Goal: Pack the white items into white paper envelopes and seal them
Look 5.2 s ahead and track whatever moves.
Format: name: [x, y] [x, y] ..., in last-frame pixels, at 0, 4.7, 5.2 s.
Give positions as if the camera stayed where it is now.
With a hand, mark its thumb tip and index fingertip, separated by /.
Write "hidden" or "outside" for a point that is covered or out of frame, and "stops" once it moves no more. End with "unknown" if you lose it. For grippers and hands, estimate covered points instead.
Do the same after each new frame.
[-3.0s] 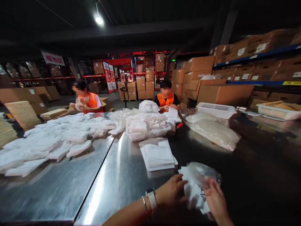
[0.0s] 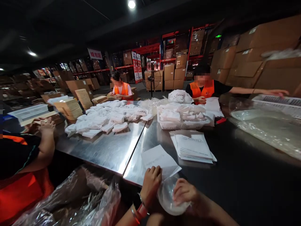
white logo-printed envelope: [160, 163] [168, 170] [168, 171]
left hand: [158, 176]/[162, 173] [144, 182]/[147, 171] [158, 178]/[164, 174]

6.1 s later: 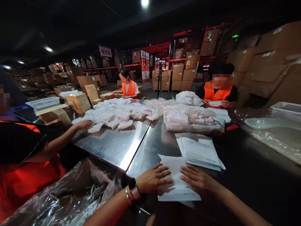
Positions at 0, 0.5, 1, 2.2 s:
white logo-printed envelope: [176, 179] [178, 184] [176, 176] [182, 178]
left hand: [166, 190]/[173, 181] [165, 188]/[172, 185] [164, 182]/[167, 189] [170, 173]/[175, 169]
right hand: [190, 183]/[179, 177] [189, 190]/[178, 185] [193, 186]/[190, 193] [185, 170]/[191, 181]

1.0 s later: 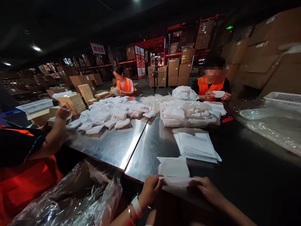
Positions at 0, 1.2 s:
white logo-printed envelope: [174, 172] [181, 173]
left hand: [163, 178]/[166, 185] [168, 170]/[173, 165]
right hand: [191, 180]/[188, 187] [183, 165]/[189, 175]

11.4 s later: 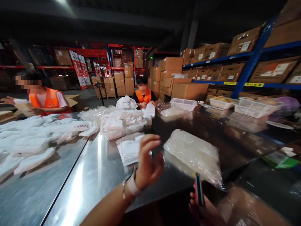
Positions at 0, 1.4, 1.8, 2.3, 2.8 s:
red utility knife: [199, 190] [198, 163] [208, 171] [195, 169] [185, 168]
right hand: [198, 202]/[195, 187] [194, 173]/[195, 165] [202, 181]/[203, 176] [194, 178]/[195, 171] [188, 178]/[187, 180]

